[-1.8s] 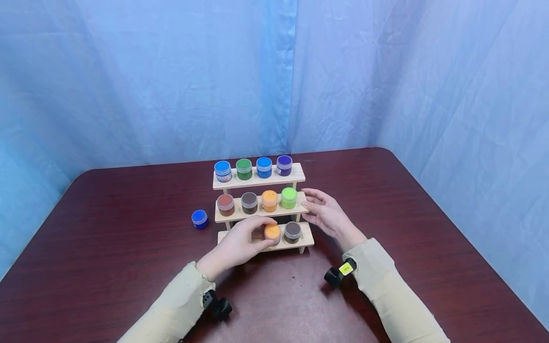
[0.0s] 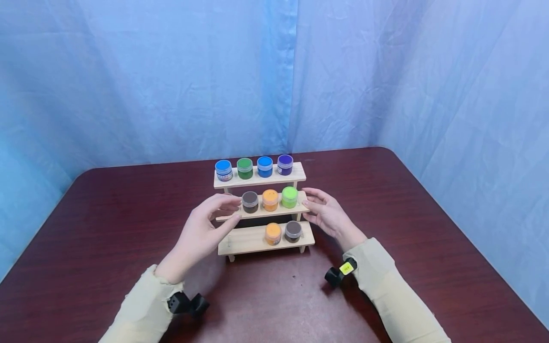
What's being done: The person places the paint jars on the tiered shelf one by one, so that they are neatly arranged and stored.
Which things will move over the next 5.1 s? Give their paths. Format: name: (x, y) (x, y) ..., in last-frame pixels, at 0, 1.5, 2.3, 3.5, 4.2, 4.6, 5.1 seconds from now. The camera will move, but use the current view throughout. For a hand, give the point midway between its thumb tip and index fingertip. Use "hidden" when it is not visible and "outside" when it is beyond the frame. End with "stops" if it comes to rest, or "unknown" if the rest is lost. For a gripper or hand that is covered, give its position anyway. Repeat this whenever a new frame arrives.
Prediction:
left hand: (246, 207) (214, 207) (212, 208) (209, 214) (209, 214) unknown

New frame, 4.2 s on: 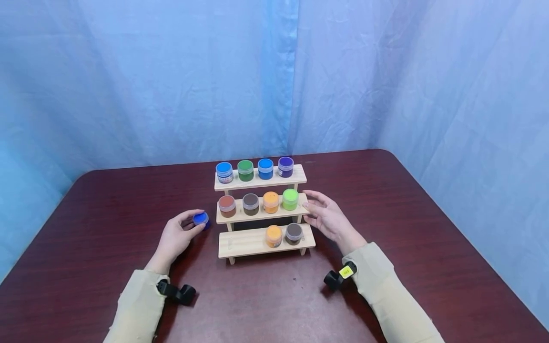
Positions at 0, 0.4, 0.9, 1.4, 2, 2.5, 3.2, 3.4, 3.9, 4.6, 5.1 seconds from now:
dark blue paint jar: (201, 220) (201, 221) (202, 221) (199, 218) (201, 211) (203, 204) (218, 211) (224, 215) (240, 226) (252, 235) (251, 238)

